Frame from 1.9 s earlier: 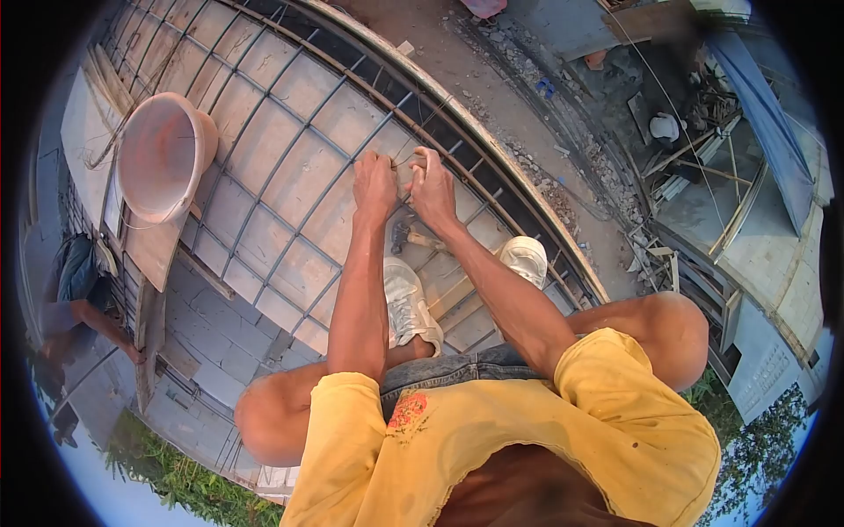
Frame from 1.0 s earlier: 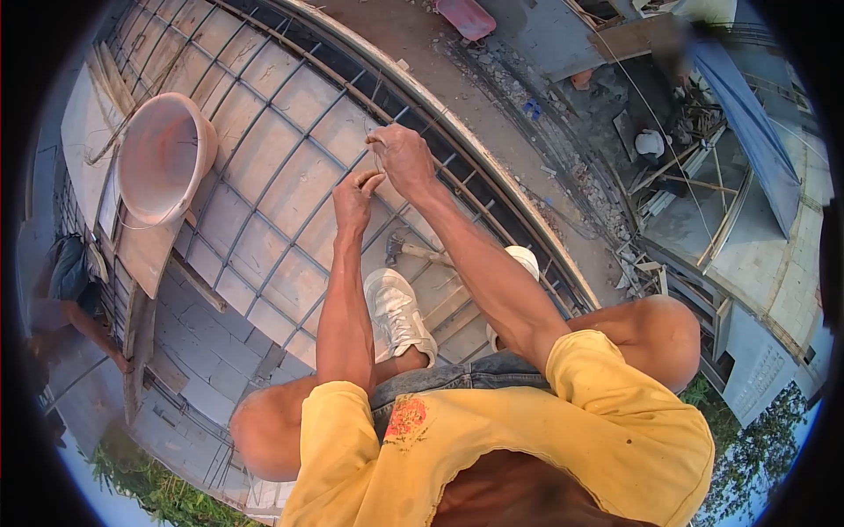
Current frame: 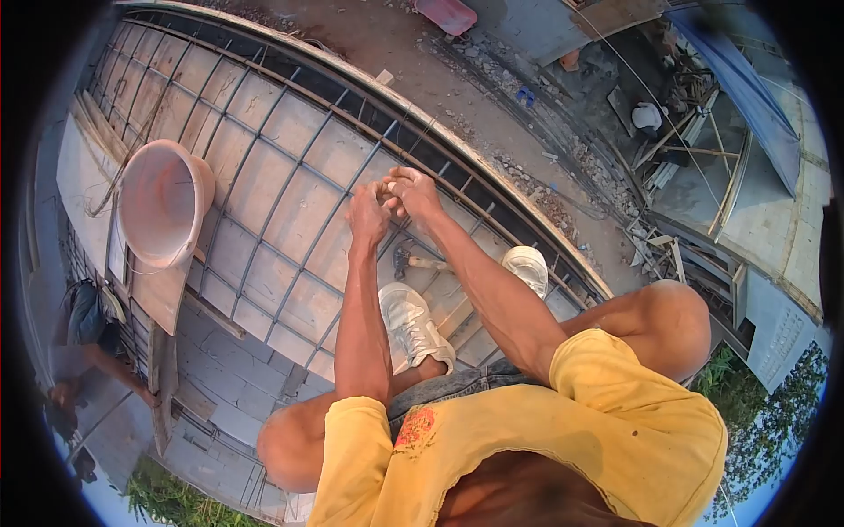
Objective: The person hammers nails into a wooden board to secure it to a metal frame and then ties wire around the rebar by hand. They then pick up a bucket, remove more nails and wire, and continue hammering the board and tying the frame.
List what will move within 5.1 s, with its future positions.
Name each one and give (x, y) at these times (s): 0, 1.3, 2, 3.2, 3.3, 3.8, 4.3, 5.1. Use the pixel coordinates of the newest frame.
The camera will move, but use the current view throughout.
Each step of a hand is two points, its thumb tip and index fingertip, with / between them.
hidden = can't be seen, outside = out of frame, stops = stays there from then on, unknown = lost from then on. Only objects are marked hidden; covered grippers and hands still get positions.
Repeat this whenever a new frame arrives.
thin tie wire: (385, 192) (383, 181) (393, 192) (392, 182) (393, 184) (393, 187) (393, 184) (401, 181)
left hand: (391, 200)/(385, 190) (380, 186)/(377, 181) (387, 187)/(391, 188) (386, 174)/(383, 176) (387, 176)/(384, 173) (393, 184)/(389, 180) (392, 183)/(395, 182) (400, 185)/(397, 183)
right hand: (392, 184)/(390, 175) (381, 176)/(393, 160) (397, 184)/(395, 180) (396, 186)/(404, 163) (396, 184)/(404, 163) (401, 174)/(410, 168) (401, 183)/(402, 171) (401, 182)/(403, 167)

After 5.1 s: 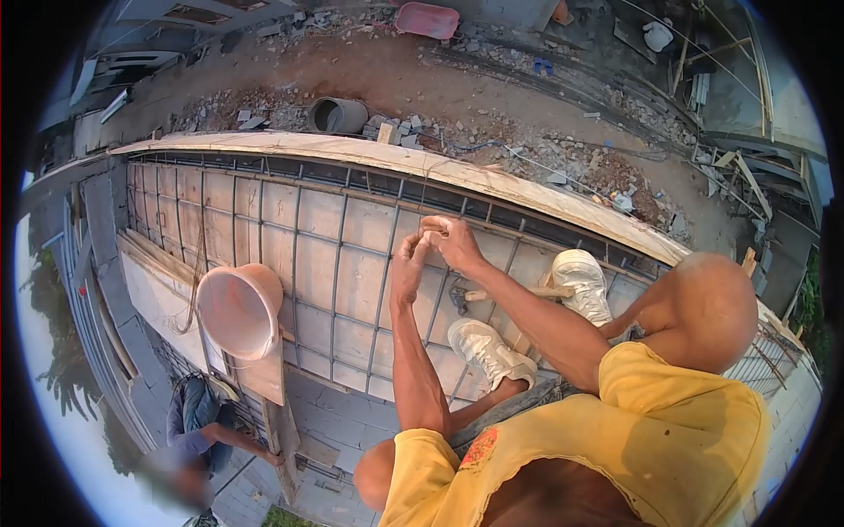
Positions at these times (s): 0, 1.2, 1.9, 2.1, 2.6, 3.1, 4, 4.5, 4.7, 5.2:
left hand: (427, 239)/(426, 235) (422, 233)/(416, 232) (421, 238)/(418, 228) (421, 233)/(426, 229) (426, 223)/(423, 223) (428, 222)/(420, 219) (416, 224)/(418, 221) (413, 225)/(402, 215) (424, 209)/(414, 191) (437, 192)/(423, 164)
right hand: (427, 236)/(426, 218) (447, 254)/(439, 235) (458, 255)/(448, 237) (464, 254)/(455, 236) (475, 253)/(465, 237) (475, 253)/(464, 238) (540, 180)/(515, 158) (538, 218)/(528, 190) (541, 221)/(530, 194) (545, 216)/(535, 194)

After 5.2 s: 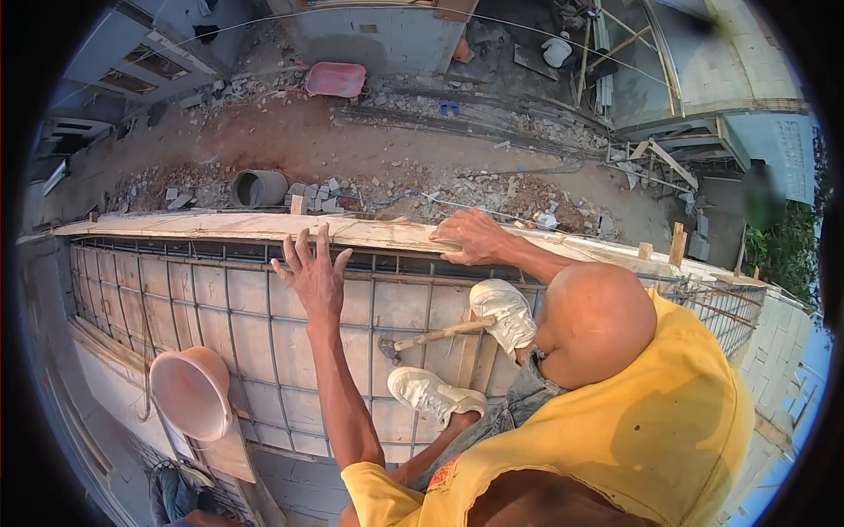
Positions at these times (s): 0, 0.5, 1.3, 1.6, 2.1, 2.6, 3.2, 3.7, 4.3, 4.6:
pale pink plastic bucket: (191, 393) (191, 393) (191, 393) (191, 393) (191, 393) (191, 392) (192, 402) (184, 471) hidden outside
claw hammer with wooden handle: (430, 336) (430, 336) (430, 336) (430, 336) (417, 350) (415, 344) (254, 275) (141, 317) hidden hidden
left hand: (342, 255)/(326, 231) (342, 238)/(334, 230) (350, 252)/(336, 238) (351, 248)/(334, 237) (261, 369)/(246, 350) (204, 440)/(209, 449) (168, 444)/(170, 433) outside/(173, 518) unknown
right hand: (448, 256)/(435, 237) (447, 261)/(435, 239) (444, 261)/(432, 240) (445, 259)/(432, 238) (475, 352)/(450, 354) (457, 345)/(433, 330) (325, 345)/(310, 306) (291, 488)/(337, 430) unknown

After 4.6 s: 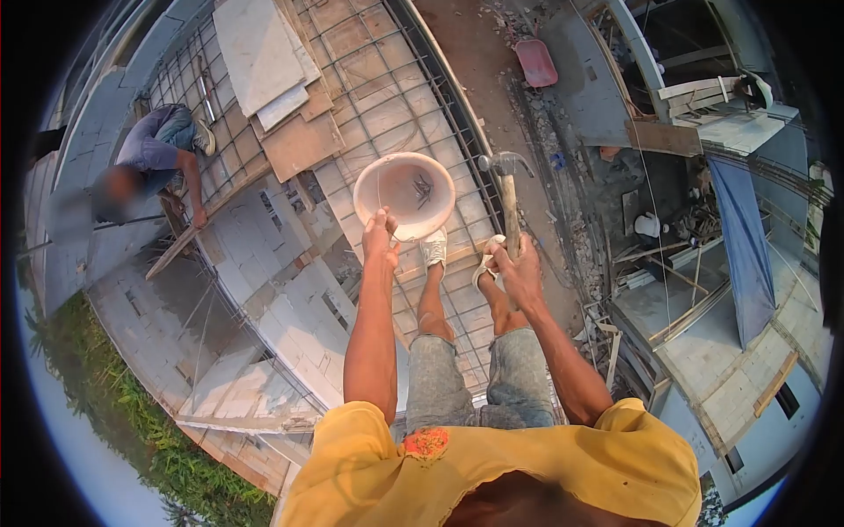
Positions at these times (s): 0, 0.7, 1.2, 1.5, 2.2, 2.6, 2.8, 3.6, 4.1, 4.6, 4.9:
pale pink plastic bucket: (404, 196) (389, 248) (388, 278) (364, 292) (368, 368) (369, 343) (339, 345) (348, 419) (327, 388) (226, 382) (302, 396)
claw hammer with wooden handle: (509, 208) (497, 314) (354, 336) (347, 357) (346, 421) (341, 411) (330, 414) (327, 454) (322, 425) (252, 467) (288, 517)
left hand: (382, 211)/(388, 210) (375, 268)/(371, 260) (361, 318)/(362, 316) (354, 336)/(354, 338) (367, 404)/(368, 400) (345, 385)/(348, 383) (313, 386)/(318, 386) (321, 440)/(329, 444) (294, 404)/(299, 406) (230, 448)/(231, 425) (290, 512)/(281, 472)
right hand: (497, 244)/(502, 243) (492, 341)/(500, 336) (397, 375)/(390, 346) (418, 281)/(382, 273) (377, 275)/(365, 240) (494, 218)/(507, 175) (649, 204)/(659, 180) (536, 358)/(544, 324) (524, 362)/(530, 327) (358, 449)/(317, 420) (406, 345)/(369, 312)

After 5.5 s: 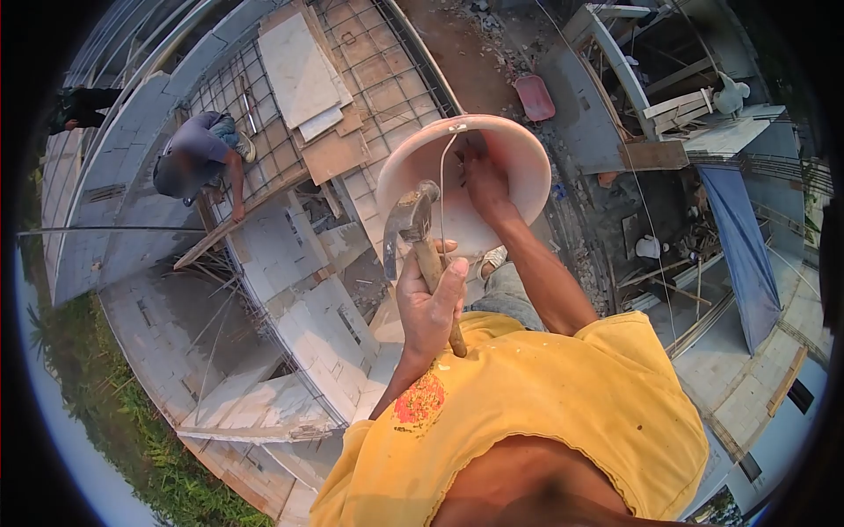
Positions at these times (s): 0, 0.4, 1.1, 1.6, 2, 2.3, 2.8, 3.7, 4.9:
pale pink plastic bucket: (463, 184) (485, 221) (396, 233) (355, 360) (398, 356) (377, 330) (377, 327) (363, 321) (351, 130)
claw hammer with wooden handle: (429, 261) (469, 280) (371, 277) (352, 383) (372, 374) (379, 343) (377, 342) (355, 334) (328, 151)
left hand: (458, 261)/(449, 248) (496, 290)/(488, 275) (361, 248)/(361, 253) (340, 370)/(345, 372) (376, 365)/(375, 366) (388, 342)/(377, 335) (388, 344)/(379, 340) (365, 336)/(360, 334) (330, 127)/(323, 133)
right hand: (470, 165)/(469, 155) (487, 196)/(486, 190) (512, 237)/(508, 222) (538, 301)/(537, 304) (533, 293)/(533, 296) (530, 297)/(532, 300) (530, 299)/(534, 300) (530, 277)/(525, 267) (540, 215)/(535, 209)

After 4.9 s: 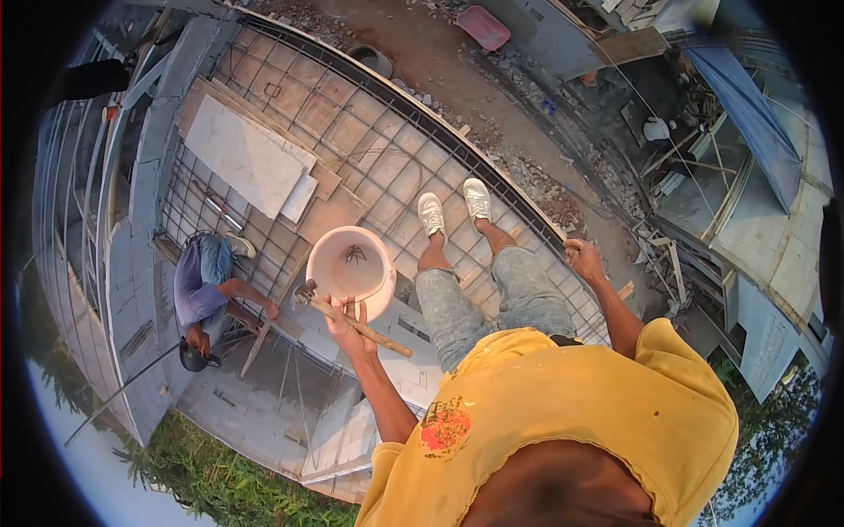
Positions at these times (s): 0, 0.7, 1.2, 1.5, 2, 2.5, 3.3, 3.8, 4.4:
pale pink plastic bucket: (351, 273) (343, 152) (332, 129) (338, 121) (346, 128) stops
claw hammer with wooden handle: (348, 321) (322, 188) (316, 145) (317, 153) (329, 147) (417, 106) (426, 119) (430, 125) (441, 128)
small metal nail: hidden (541, 282) (540, 241) (506, 169) (486, 99) (434, 103) (437, 115) (436, 120) (439, 123)
left hand: (334, 301)/(327, 296) (312, 161)/(311, 163) (313, 126)/(310, 127) (314, 133)/(311, 137) (327, 131)/(322, 130) (431, 108)/(428, 99) (438, 118)/(434, 116) (430, 119)/(436, 123) (438, 127)/(442, 127)
right hand: (573, 251)/(565, 243) (534, 279)/(532, 273) (539, 240)/(537, 235) (507, 172)/(504, 163) (487, 101)/(485, 95) (438, 102)/(436, 98) (440, 116)/(440, 114) (441, 121)/(443, 112) (439, 132)/(444, 111)

